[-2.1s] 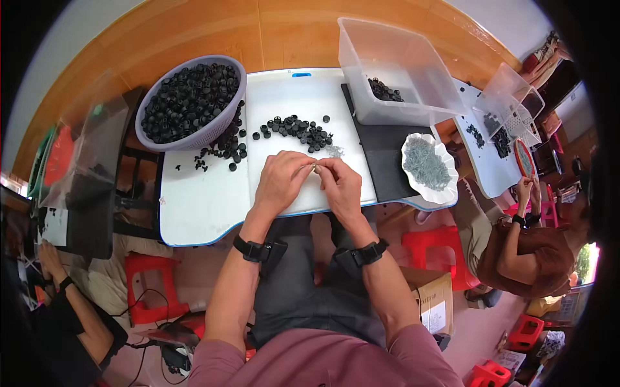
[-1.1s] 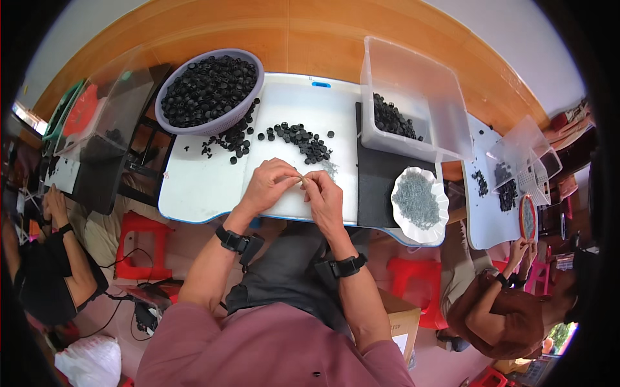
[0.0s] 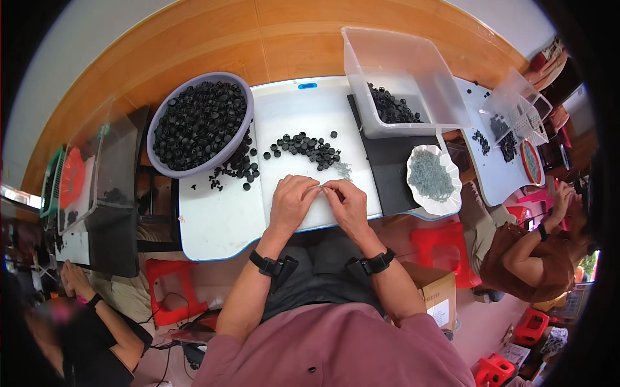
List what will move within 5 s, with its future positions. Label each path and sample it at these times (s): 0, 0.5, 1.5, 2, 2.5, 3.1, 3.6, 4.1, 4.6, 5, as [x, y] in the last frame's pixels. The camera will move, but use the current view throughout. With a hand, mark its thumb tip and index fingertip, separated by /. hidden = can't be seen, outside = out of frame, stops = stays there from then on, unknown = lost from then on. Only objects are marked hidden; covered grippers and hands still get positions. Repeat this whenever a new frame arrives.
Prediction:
small black plastic cap: hidden [308, 180] [308, 180] [308, 180] [308, 180] [310, 181] [311, 181] [319, 183] stops
thin metal spring pin: [321, 187] [315, 191] [314, 197] [315, 199] hidden hidden [336, 184] hidden hidden hidden
left hand: [317, 189]/[316, 187] [312, 195]/[311, 192] [311, 201]/[308, 197] [311, 201]/[308, 198] [312, 205]/[310, 206] [327, 186]/[321, 174] [309, 189]/[304, 177] [318, 190]/[315, 180] stops
right hand: [326, 189]/[326, 186] [321, 192]/[321, 190] [321, 198]/[318, 193] [321, 201]/[320, 197] [322, 198]/[324, 196] [345, 183]/[343, 175] [339, 185]/[338, 182] [325, 182]/[326, 178] stops

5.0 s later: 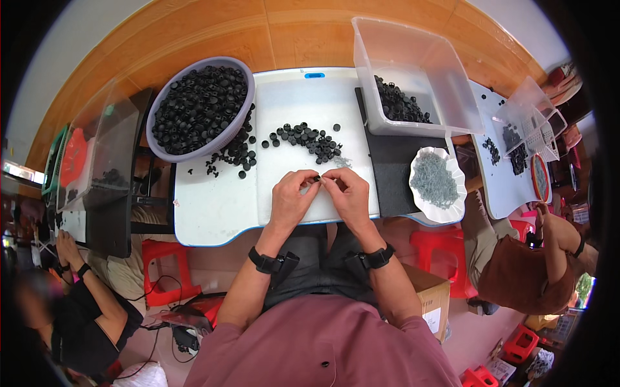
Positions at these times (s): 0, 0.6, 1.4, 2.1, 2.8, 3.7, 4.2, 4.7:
small black plastic cap: hidden hidden hidden hidden [308, 145] [319, 174] stops
left hand: [317, 184]/[314, 174] [318, 181]/[312, 172] [320, 186]/[319, 175] [313, 167]/[308, 156] [308, 152]/[306, 143] [314, 180]/[314, 168] stops

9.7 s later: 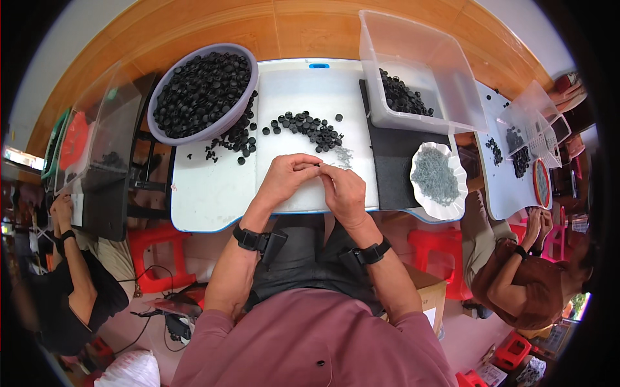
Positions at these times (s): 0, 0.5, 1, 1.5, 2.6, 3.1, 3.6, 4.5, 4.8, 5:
small black plastic cap: hidden hidden hidden hidden [311, 148] [307, 159] stops
left hand: [318, 170]/[321, 162] [318, 174]/[318, 165] [318, 174]/[319, 165] [320, 173]/[320, 163] [317, 155]/[312, 146] [307, 164]/[305, 156] [311, 166]/[307, 157] [312, 168]/[308, 159] [310, 166]/[306, 156] [308, 164]/[305, 154]
right hand: [324, 174]/[324, 168] [325, 170]/[326, 166] [324, 172]/[326, 167] [331, 171]/[333, 169] [341, 163]/[342, 159] [335, 164]/[332, 161] [319, 156]/[318, 151] [317, 161]/[317, 158] stops

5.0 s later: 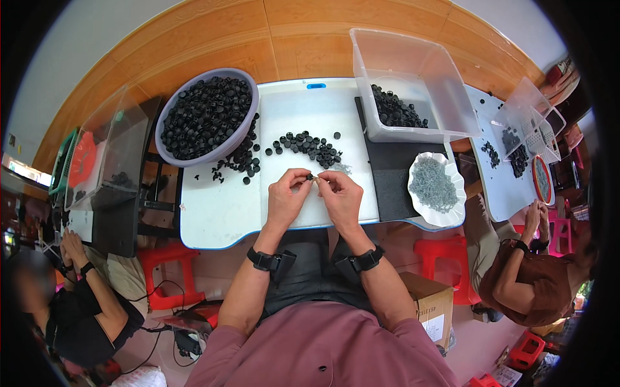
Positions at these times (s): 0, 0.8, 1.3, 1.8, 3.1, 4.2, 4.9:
small black plastic cap: [310, 177] [312, 178] [312, 181] [315, 181] [529, 115] hidden hidden
small black plastic cap: [268, 151] [268, 151] [268, 151] [268, 151] [268, 151] [268, 151] [310, 173]
left hand: [309, 182]/[306, 172] [311, 183]/[310, 174] [314, 185]/[310, 176] [314, 187]/[314, 175] [394, 319]/[415, 274] [267, 159]/[261, 146] [310, 180]/[306, 167]
right hand: [319, 179]/[319, 176] [316, 180]/[317, 177] [315, 181]/[316, 179] [322, 178]/[320, 174] [536, 127]/[535, 113] [322, 170]/[320, 163] [319, 175]/[320, 168]

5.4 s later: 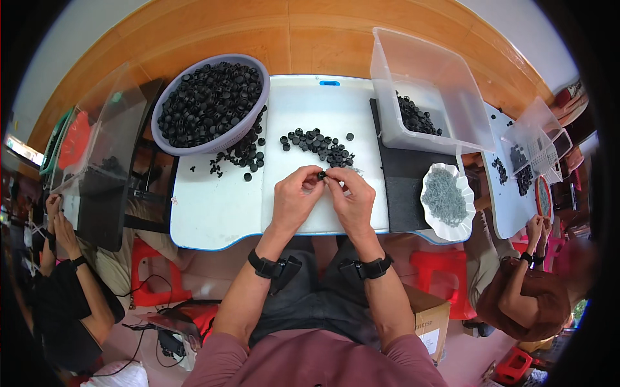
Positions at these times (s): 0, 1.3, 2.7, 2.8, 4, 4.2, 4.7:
small black plastic cap: [321, 175] [320, 177] [321, 181] [321, 181] [223, 110] hidden hidden
left hand: [321, 182]/[319, 170] [323, 184]/[319, 173] [323, 186]/[320, 175] [324, 186]/[320, 175] [227, 117]/[223, 105] [240, 115]/[235, 100] [289, 152]/[282, 143]
right hand: [330, 177]/[330, 172] [331, 180]/[329, 175] [330, 181]/[328, 176] [330, 181]/[328, 176] [343, 172]/[344, 169] [349, 171]/[350, 168] [353, 172]/[355, 169]

